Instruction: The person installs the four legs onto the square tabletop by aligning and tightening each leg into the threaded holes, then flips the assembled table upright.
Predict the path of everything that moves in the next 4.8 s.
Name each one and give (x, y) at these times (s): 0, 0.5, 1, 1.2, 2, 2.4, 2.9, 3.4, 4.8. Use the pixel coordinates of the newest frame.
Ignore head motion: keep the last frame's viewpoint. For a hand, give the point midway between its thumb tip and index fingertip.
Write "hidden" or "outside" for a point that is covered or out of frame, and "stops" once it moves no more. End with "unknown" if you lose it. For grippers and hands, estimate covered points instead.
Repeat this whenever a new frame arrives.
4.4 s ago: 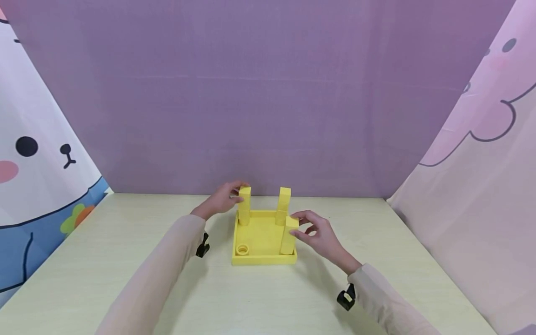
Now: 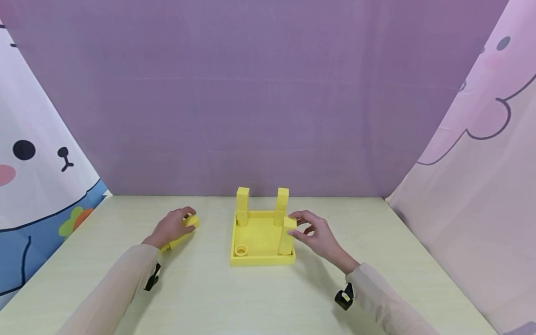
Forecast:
yellow square table leg: (180, 235) (180, 236) (179, 234) (178, 234) (175, 232) (175, 231) (177, 227) (184, 222) (217, 218)
left hand: (193, 222) (193, 222) (191, 220) (190, 218) (189, 217) (186, 216) (186, 212) (189, 208) (219, 207)

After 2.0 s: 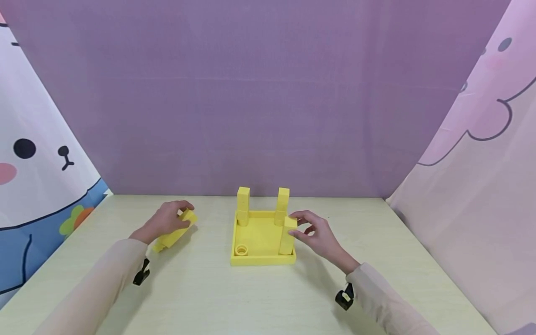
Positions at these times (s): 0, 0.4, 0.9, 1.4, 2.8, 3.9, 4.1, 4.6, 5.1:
yellow square table leg: (176, 232) (175, 231) (177, 227) (185, 222) (218, 218) (241, 229) (241, 232) stops
left hand: (189, 217) (187, 216) (186, 212) (190, 207) (219, 206) (243, 217) (243, 219) (245, 222) (246, 223)

